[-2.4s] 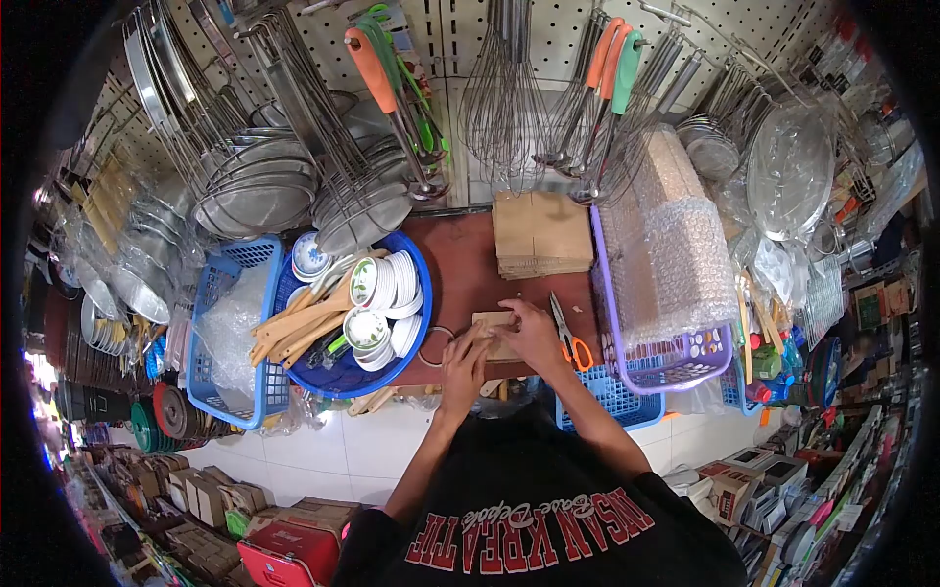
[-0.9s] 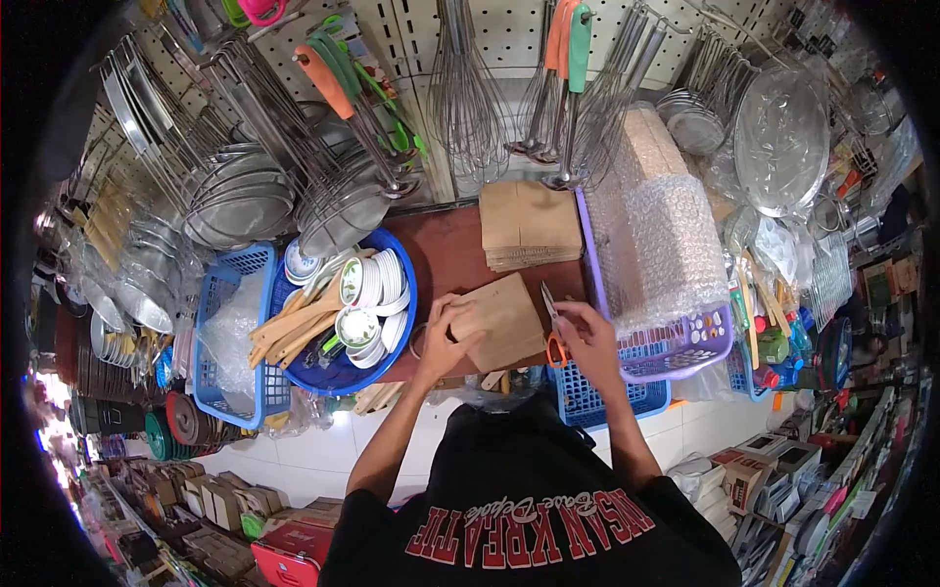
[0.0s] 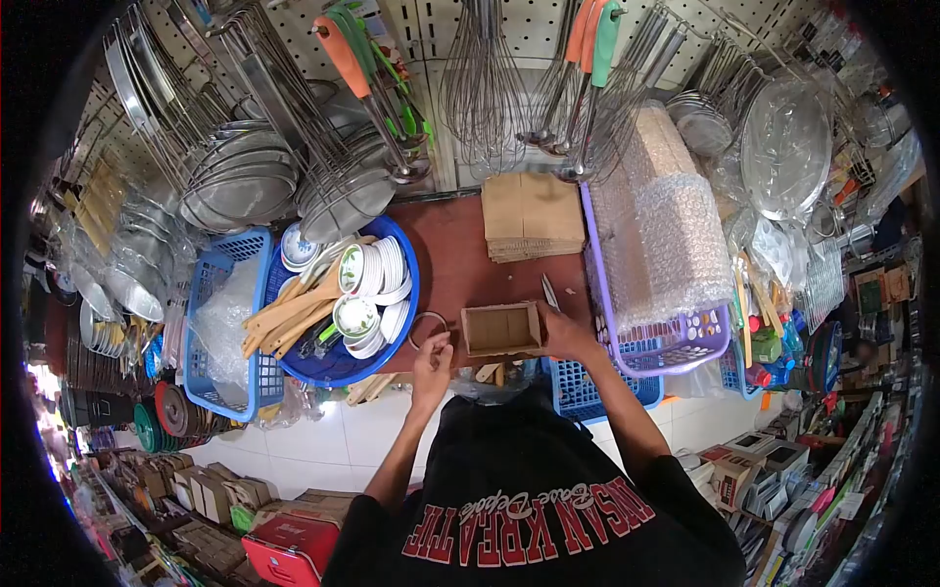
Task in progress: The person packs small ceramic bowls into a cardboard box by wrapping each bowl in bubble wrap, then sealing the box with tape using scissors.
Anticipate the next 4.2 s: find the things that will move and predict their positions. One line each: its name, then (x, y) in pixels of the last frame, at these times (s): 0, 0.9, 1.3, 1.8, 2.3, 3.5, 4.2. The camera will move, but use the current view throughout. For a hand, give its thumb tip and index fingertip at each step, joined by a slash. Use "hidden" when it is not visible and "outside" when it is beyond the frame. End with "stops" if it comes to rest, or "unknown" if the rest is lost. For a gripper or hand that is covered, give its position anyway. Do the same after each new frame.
left hand: (449, 345)/(448, 335) (495, 365)/(479, 295) (498, 360)/(477, 296) (494, 358)/(478, 301) (493, 346)/(479, 294) (412, 393)/(412, 378) (364, 294)/(355, 284)
right hand: (527, 349)/(530, 304) (553, 325)/(547, 285) (499, 348)/(512, 292) (521, 357)/(520, 296) (518, 345)/(519, 292) (493, 354)/(491, 301) (373, 285)/(366, 264)

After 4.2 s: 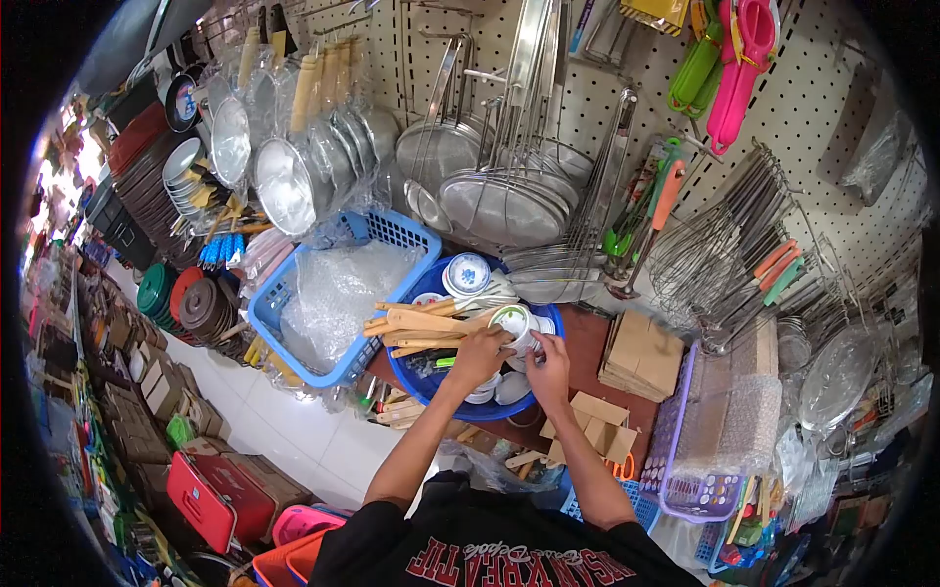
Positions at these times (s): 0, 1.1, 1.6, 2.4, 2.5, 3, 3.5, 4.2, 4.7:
green-patterned small bowl: (510, 323) (481, 321) (503, 386) (522, 432) (515, 437) (526, 385) (518, 324) stops
pink-patterned small bowls: hidden hidden hidden hidden (509, 462) (464, 413) (441, 369) stops
left hand: (513, 353)/(509, 340) (478, 334)/(477, 329) (487, 416)/(500, 400) (491, 415)/(522, 412) (488, 419)/(522, 418) (444, 395)/(472, 392) (436, 363)/(445, 354) stops
right hand: (528, 351)/(533, 331) (529, 352)/(533, 334) (525, 395)/(531, 371) (536, 432)/(540, 406) (528, 434)/(529, 409) (536, 384)/(539, 376) (532, 324)/(540, 308) (525, 332)/(533, 311) (524, 339)/(534, 315)

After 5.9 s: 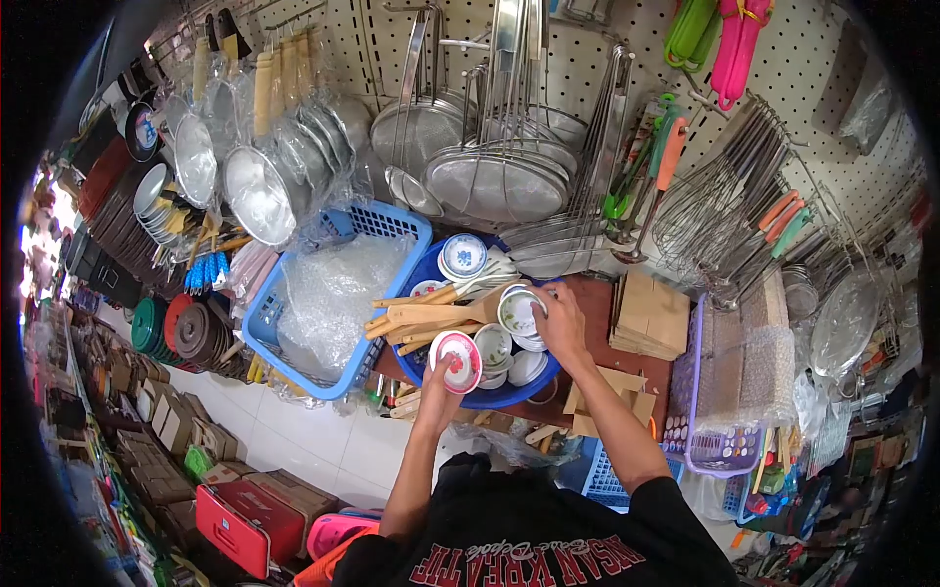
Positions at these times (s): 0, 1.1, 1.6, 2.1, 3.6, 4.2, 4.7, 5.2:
green-patterned small bowl: (521, 311) (499, 350) stops
pink-patterned small bowls: (455, 361) (456, 367) (504, 400) (589, 438) hidden hidden hidden hidden
blue-patterned small bowls: hidden (519, 312) (543, 394) (595, 445) (656, 453) (671, 451) (678, 440) (673, 449)
left hand: (449, 356)/(456, 345) (448, 361)/(456, 349) (497, 399)/(499, 374) (596, 447)/(598, 415) (622, 411)/(635, 404) (629, 404)/(655, 405) (638, 410)/(652, 408) (657, 437)/(654, 417)
right hand: (536, 305)/(535, 289) (530, 303)/(535, 291) (557, 387)/(560, 370) (608, 443)/(627, 420) (663, 449)/(666, 433) (677, 446)/(681, 429) (681, 435)/(687, 419) (681, 443)/(685, 430)

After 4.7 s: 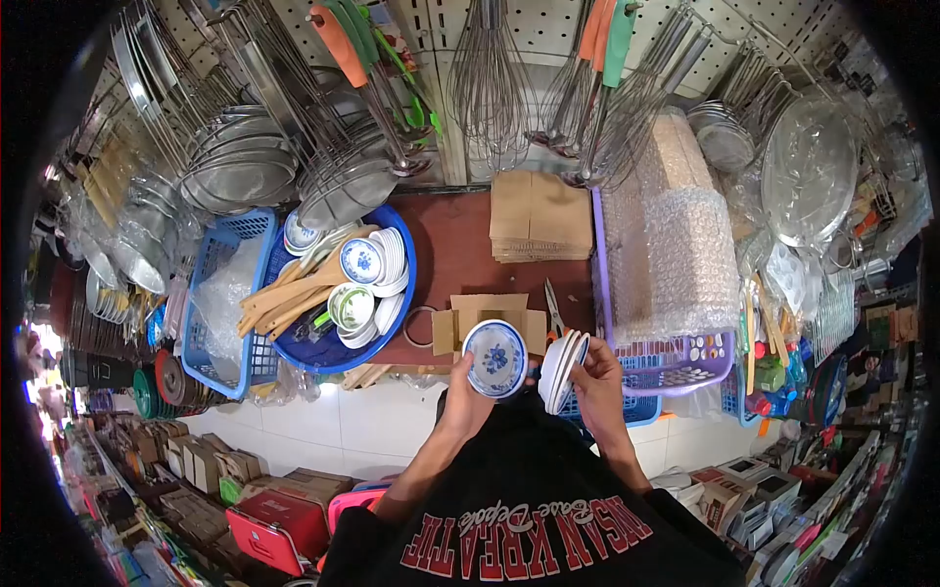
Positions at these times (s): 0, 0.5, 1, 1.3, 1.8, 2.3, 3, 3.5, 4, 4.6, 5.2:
pink-patterned small bowls: hidden hidden hidden hidden hidden hidden hidden (474, 363) (493, 375) hidden hidden
blue-patterned small bowls: (564, 371) (562, 384) (544, 394) (531, 394) (497, 396) (502, 399) (499, 386) (529, 384) (503, 383) (504, 368) (494, 328)
left hand: (466, 348)/(505, 338) (516, 376)/(519, 346) (487, 376)/(498, 356) (447, 361)/(476, 347) (419, 341)/(455, 339) (429, 358)/(464, 355) (471, 374)/(490, 351) (438, 351)/(479, 344) (500, 389)/(501, 355) (489, 367)/(493, 342) (475, 321)/(485, 308)
right hand: (562, 365)/(569, 342) (563, 375)/(570, 357) (548, 385)/(559, 373) (538, 380)/(546, 369) (510, 383)/(519, 375) (512, 385)/(521, 372) (516, 380)/(528, 366) (537, 376)/(545, 357) (515, 377)/(531, 368) (524, 362)/(533, 347) (512, 328)/(516, 315)

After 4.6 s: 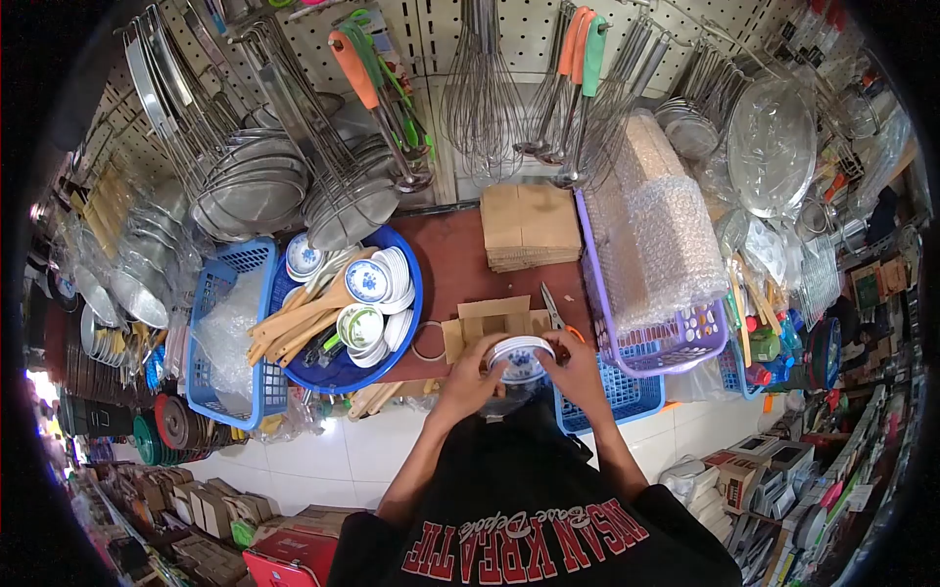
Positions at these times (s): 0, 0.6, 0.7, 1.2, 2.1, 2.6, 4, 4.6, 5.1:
roll of clear tape: (429, 340) (429, 340) (429, 340) (429, 340) (429, 340) (429, 340) (433, 338) (450, 335) (530, 315)
blue-patterned small bowls: (520, 361) (501, 329) (500, 329) (499, 323) (501, 308) stops
left hand: (505, 364)/(505, 340) (482, 327)/(490, 314) (481, 327)/(488, 313) (474, 343)/(434, 311) (501, 356)/(473, 307) (497, 333)/(471, 299) (445, 355)/(436, 340) (458, 362)/(453, 348) (537, 362)/(528, 341)
right hand: (537, 354)/(543, 340) (518, 329)/(520, 316) (519, 330)/(518, 316) (517, 323)/(516, 305) (528, 337)/(532, 308) (530, 333)/(530, 309) (530, 327)/(520, 310) (529, 323)/(519, 300) (547, 358)/(535, 322)

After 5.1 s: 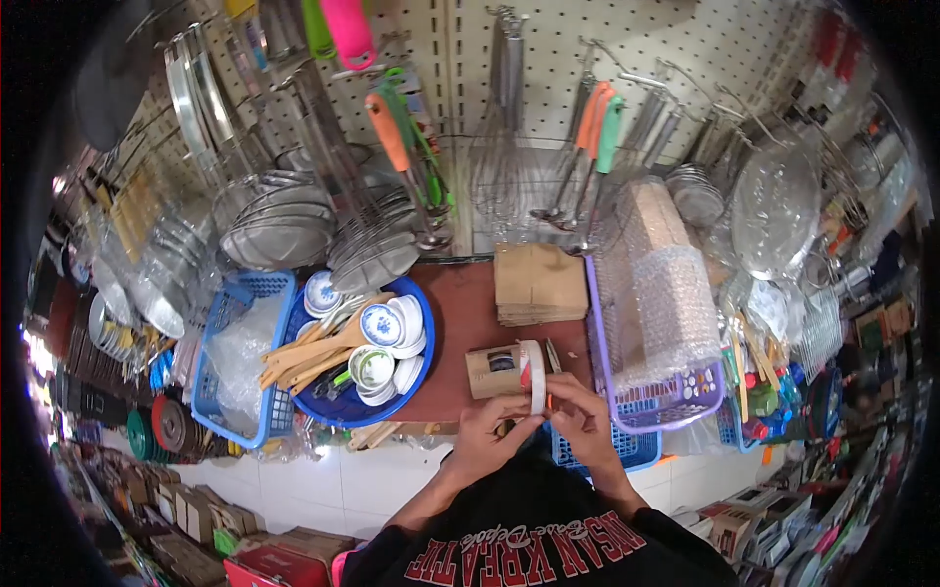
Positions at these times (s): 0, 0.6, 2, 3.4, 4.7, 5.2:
roll of clear tape: (533, 377) (567, 380) (552, 404) (505, 394) (497, 406) (494, 410)
left hand: (536, 418)/(530, 399) (572, 425)/(574, 397) (550, 449)/(559, 435) (522, 424)/(524, 403) (500, 426)/(496, 423) (512, 416)/(504, 378)
right hand: (545, 416)/(537, 383) (580, 405)/(569, 379) (554, 445)/(543, 414) (535, 411)/(539, 391) (550, 385)/(545, 389) (522, 410)/(525, 406)

